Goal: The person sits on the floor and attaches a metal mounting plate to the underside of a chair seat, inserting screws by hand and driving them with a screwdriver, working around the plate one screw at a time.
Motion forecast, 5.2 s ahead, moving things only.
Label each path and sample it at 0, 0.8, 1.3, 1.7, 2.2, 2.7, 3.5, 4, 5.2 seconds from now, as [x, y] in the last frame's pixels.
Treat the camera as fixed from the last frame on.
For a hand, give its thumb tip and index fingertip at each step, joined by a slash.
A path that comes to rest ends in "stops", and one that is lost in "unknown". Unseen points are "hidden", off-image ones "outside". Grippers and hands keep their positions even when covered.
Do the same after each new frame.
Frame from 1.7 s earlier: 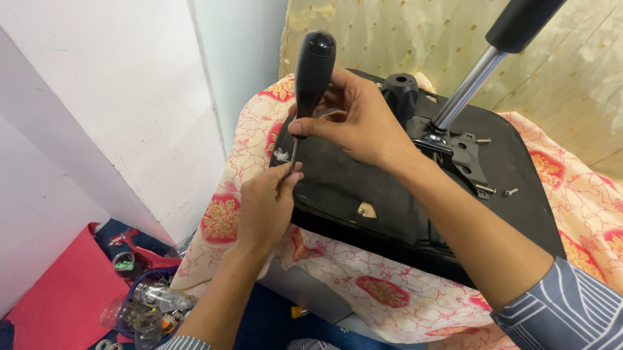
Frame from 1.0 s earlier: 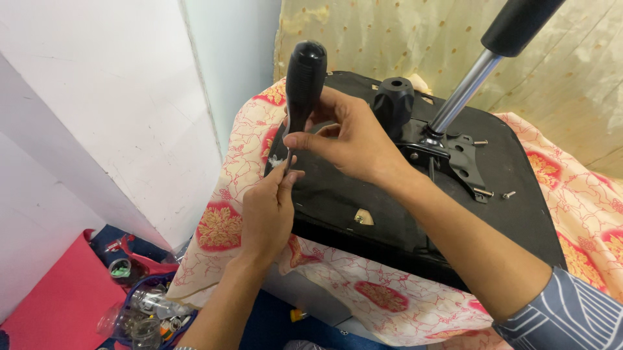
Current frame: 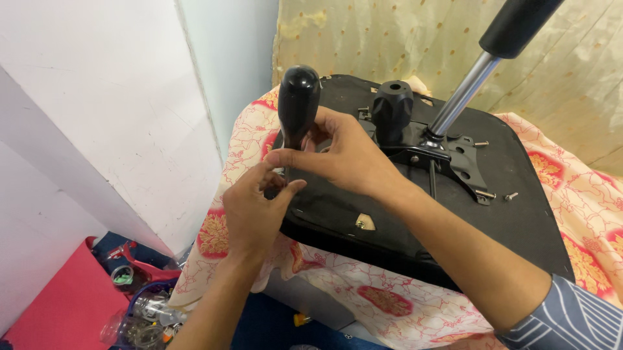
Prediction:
black-handled screwdriver: [296, 122] [299, 108] [294, 107] [308, 105] [300, 105] [289, 112] [291, 110] [304, 106] [305, 114]
left hand: [298, 184]/[283, 167] [289, 187]/[288, 174] [284, 184]/[288, 168] [290, 191]/[287, 173] [293, 192]/[289, 177] [282, 190]/[286, 176] [293, 195]/[275, 157] [290, 193]/[265, 149] [291, 183]/[288, 171]
right hand: [276, 163]/[290, 148] [273, 150]/[288, 135] [278, 153]/[283, 131] [282, 143]/[292, 121] [277, 140]/[292, 121] [275, 150]/[274, 138] [276, 150]/[284, 134] [291, 138]/[288, 118] [290, 150]/[286, 115]

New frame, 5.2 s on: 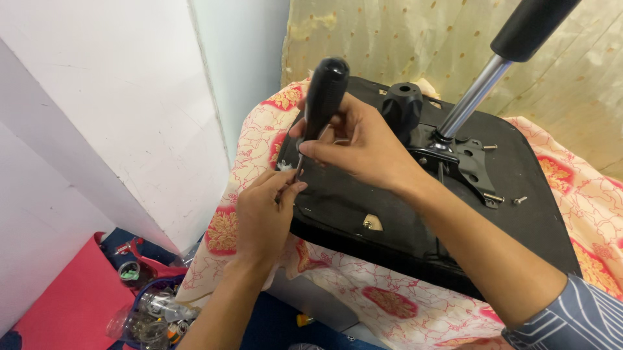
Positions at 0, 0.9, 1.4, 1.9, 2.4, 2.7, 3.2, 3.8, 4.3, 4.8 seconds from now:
black-handled screwdriver: [317, 115] [291, 113] [320, 119] [315, 116] [304, 115] [316, 116] [327, 125] [314, 131] [330, 112] [323, 116]
left hand: [301, 183]/[298, 170] [301, 185]/[299, 166] [296, 179]/[305, 166] [306, 184]/[296, 162] [291, 183]/[300, 168] [304, 187]/[303, 166] [295, 184]/[300, 169] [299, 192]/[299, 165] [297, 196]/[282, 164] [295, 196]/[283, 164]
right hand: [303, 150]/[299, 115] [299, 141]/[290, 101] [301, 150]/[297, 99] [304, 150]/[301, 112] [311, 145]/[307, 110] [300, 148]/[303, 113] [306, 155]/[304, 119] [305, 164]/[299, 140] [321, 126]/[323, 106] [304, 138]/[309, 116]

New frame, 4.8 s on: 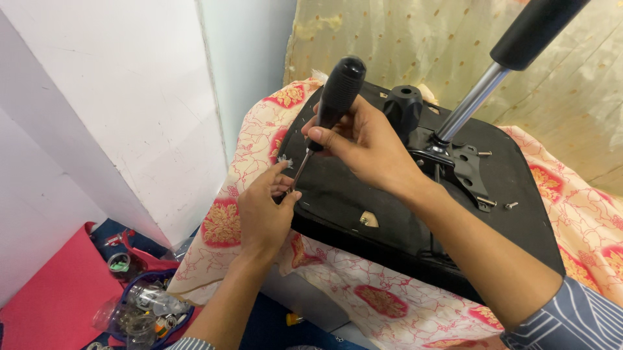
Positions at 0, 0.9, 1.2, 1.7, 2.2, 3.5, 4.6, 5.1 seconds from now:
black-handled screwdriver: [329, 115] [310, 108] [320, 112] [322, 112] [330, 133] [330, 111] [331, 110] [333, 116]
left hand: [297, 192]/[286, 160] [297, 180]/[299, 171] [294, 182]/[301, 173] [295, 181]/[298, 168] [299, 183]/[302, 173] [308, 171]/[308, 157] [302, 175]/[309, 164] [315, 178]/[302, 170]
right hand: [311, 134]/[316, 114] [295, 141]/[309, 123] [300, 138]/[307, 110] [298, 144]/[319, 105] [309, 172]/[305, 151] [309, 150]/[318, 125] [321, 145]/[326, 90] [311, 154]/[325, 130]

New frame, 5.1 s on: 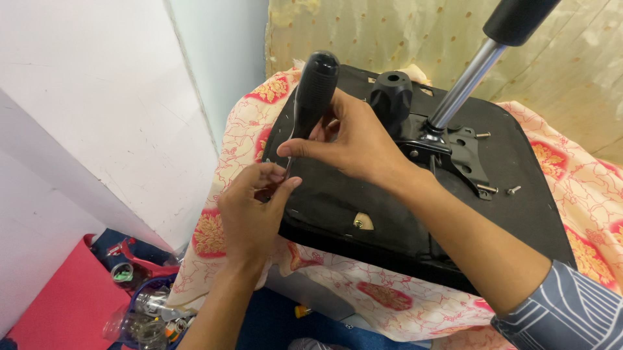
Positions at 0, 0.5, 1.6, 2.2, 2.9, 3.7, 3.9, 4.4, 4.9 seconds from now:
black-handled screwdriver: [309, 111] [288, 112] [296, 115] [293, 111] [277, 106] [291, 112] [290, 117] [294, 119] [297, 121]
left hand: [296, 180]/[282, 172] [280, 180]/[286, 169] [288, 183]/[280, 174] [284, 184]/[289, 163] [277, 170]/[281, 155] [283, 178]/[289, 161] [283, 177]/[291, 164] [278, 179]/[284, 169] [281, 181]/[282, 169]
right hand: [286, 156]/[301, 127] [290, 153]/[283, 100] [277, 158]/[290, 131] [283, 150]/[291, 127] [288, 140]/[283, 97] [278, 149]/[283, 115] [272, 153]/[288, 121] [274, 154]/[269, 108] [271, 160]/[275, 109]

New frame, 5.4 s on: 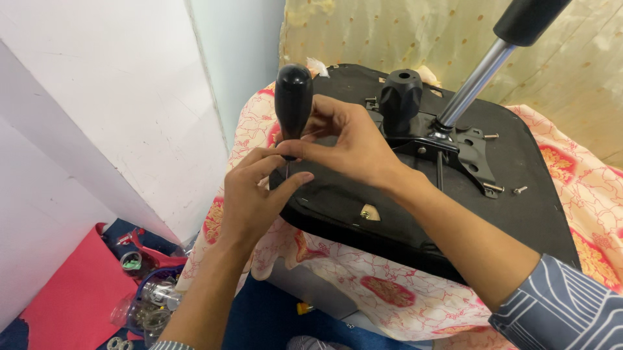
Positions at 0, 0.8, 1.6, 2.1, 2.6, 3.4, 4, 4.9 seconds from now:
black-handled screwdriver: [292, 118] [287, 117] [308, 112] [299, 112] [303, 111] [312, 113] [309, 108] [306, 112]
left hand: [304, 176]/[293, 157] [302, 177]/[293, 154] [300, 173]/[298, 160] [289, 167]/[296, 156] [293, 169]/[294, 155] [303, 170]/[302, 157] [291, 169]/[295, 157] [301, 175]/[298, 161]
right hand: [287, 151]/[286, 125] [282, 148]/[284, 110] [286, 149]/[300, 129] [296, 146]/[291, 120] [303, 147]/[286, 97] [313, 142]/[313, 59] [296, 137]/[315, 89] [308, 145]/[280, 88]

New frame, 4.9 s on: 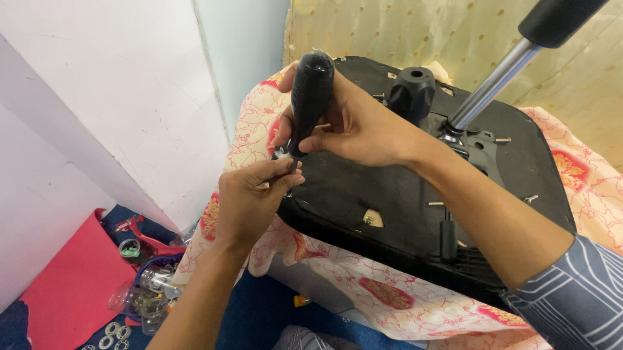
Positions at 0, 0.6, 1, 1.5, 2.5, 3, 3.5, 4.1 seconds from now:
black-handled screwdriver: [307, 111] [290, 112] [292, 112] [288, 110] [287, 99] [289, 105] [298, 98] [309, 114]
left hand: [300, 177]/[296, 162] [292, 177]/[292, 164] [289, 176]/[291, 161] [289, 174]/[290, 165] [287, 174]/[289, 160] [290, 179]/[290, 164] [292, 177]/[290, 162] [295, 180]/[293, 169]
right hand: [307, 147]/[279, 85] [299, 150]/[273, 90] [297, 151]/[295, 86] [288, 147]/[258, 99] [281, 139]/[271, 80] [285, 146]/[274, 97] [286, 139]/[292, 78] [288, 112]/[291, 112]

